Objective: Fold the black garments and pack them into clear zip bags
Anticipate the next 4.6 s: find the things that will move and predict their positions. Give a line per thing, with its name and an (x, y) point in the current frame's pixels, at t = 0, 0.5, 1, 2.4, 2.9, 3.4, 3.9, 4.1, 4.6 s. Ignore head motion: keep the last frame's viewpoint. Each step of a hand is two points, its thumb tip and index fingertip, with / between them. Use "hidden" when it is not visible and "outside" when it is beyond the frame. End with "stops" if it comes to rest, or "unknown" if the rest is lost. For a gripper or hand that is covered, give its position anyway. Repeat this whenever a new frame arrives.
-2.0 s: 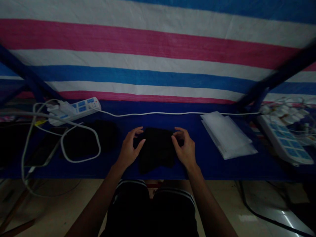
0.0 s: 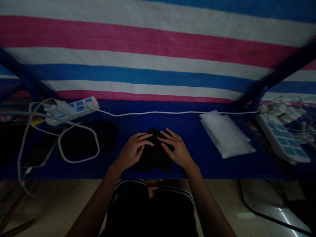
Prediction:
black garment: (155, 150) (154, 136) (154, 135) (155, 142) (155, 150) (153, 156) (148, 154) (152, 150) (156, 148)
left hand: (143, 146)/(154, 146) (146, 149)/(151, 142) (143, 144)/(150, 141) (140, 141)/(145, 138) (139, 140)/(140, 138) (142, 141)/(139, 133) (134, 134)/(139, 133) (131, 134)/(139, 129) (134, 142)/(144, 132)
right hand: (162, 145)/(156, 138) (165, 139)/(164, 134) (162, 147)/(160, 136) (169, 141)/(167, 141) (170, 140)/(170, 142) (173, 136)/(171, 136) (162, 144)/(162, 135) (167, 138)/(167, 130) (168, 139)/(164, 135)

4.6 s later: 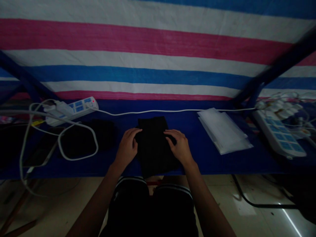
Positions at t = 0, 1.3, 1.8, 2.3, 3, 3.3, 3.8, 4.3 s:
black garment: (155, 146) (155, 141) (151, 145) (166, 144) (165, 146) (165, 145) (161, 148) (160, 146)
left hand: (133, 140)/(142, 131) (133, 149)/(137, 142) (133, 149)/(137, 142) (133, 149)/(138, 141) (133, 150)/(140, 143) (150, 161)/(152, 154) (135, 137)/(138, 132) (141, 122)/(141, 114)
right hand: (167, 137)/(163, 133) (144, 153)/(142, 146) (155, 144)/(151, 139) (194, 138)/(191, 134) (190, 143)/(190, 134) (181, 146)/(183, 136) (174, 155)/(175, 154) (196, 138)/(194, 135)

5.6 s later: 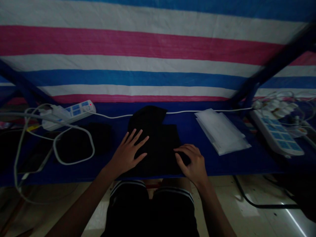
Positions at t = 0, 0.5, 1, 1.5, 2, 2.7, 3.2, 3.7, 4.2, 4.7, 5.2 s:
left hand: (145, 152)/(149, 137) (146, 152)/(146, 137) (144, 153)/(143, 136) (150, 145)/(153, 132) (151, 145)/(153, 132) (152, 146)/(152, 132) (152, 146)/(152, 133) (152, 146)/(151, 133) (151, 146)/(152, 132) (148, 148)/(149, 134) (145, 148)/(147, 134)
right hand: (176, 153)/(174, 150) (154, 149)/(161, 132) (161, 150)/(171, 133) (153, 146)/(157, 131) (157, 148)/(165, 132) (157, 148)/(165, 132) (147, 126)/(149, 114) (145, 130)/(149, 115) (155, 152)/(162, 134) (156, 151)/(162, 134) (166, 150)/(173, 133)

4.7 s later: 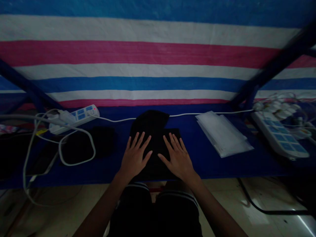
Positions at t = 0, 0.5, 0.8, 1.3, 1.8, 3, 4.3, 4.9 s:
left hand: (150, 151)/(151, 136) (147, 151)/(148, 136) (147, 151)/(149, 136) (143, 164)/(147, 148) (141, 166)/(145, 149) (137, 165)/(142, 150) (135, 179)/(141, 160) (135, 178)/(141, 160)
right hand: (158, 154)/(164, 136) (168, 153)/(175, 135) (169, 152)/(174, 135) (174, 150)/(177, 136) (169, 163)/(170, 145) (180, 177)/(179, 174) (175, 177)/(174, 166) (175, 177)/(174, 166)

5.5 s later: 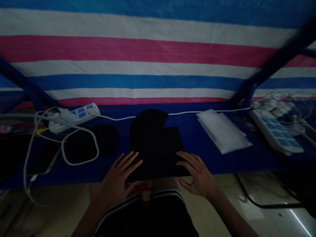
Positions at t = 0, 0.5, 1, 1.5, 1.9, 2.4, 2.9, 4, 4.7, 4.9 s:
black garment: (155, 147) (155, 147) (155, 147) (155, 148) (157, 154) (156, 148) (155, 142) (153, 137) stops
left hand: (137, 178)/(143, 161) (134, 180)/(142, 163) (133, 177)/(141, 165) (128, 176)/(140, 168) (127, 176)/(136, 170) (127, 165)/(135, 161) (132, 150)/(136, 148) (131, 126)/(131, 135) (130, 126)/(129, 127) (130, 126)/(129, 129)
right hand: (179, 175)/(177, 165) (178, 175)/(177, 166) (181, 177)/(177, 167) (183, 178)/(176, 161) (198, 176)/(177, 166) (189, 163)/(178, 160) (182, 148)/(175, 145) (174, 125)/(178, 134) (173, 125)/(175, 131) (176, 123)/(177, 129)

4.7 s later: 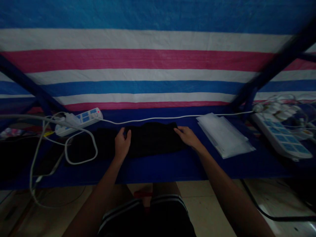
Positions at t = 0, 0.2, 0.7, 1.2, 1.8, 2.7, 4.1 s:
black garment: (154, 140) (154, 139) (153, 136) (150, 136) (153, 136) (163, 136) (162, 139)
left hand: (130, 130)/(130, 131) (130, 130)/(130, 133) (127, 129)/(127, 131) (125, 129)/(124, 129) (134, 136)/(130, 129) (152, 131)/(154, 126) (151, 127)/(154, 124)
right hand: (173, 128)/(175, 135) (176, 127)/(177, 133) (173, 122)/(176, 129) (171, 121)/(172, 125) (173, 125)/(170, 124) (175, 125)/(171, 124) (176, 125)/(173, 128)

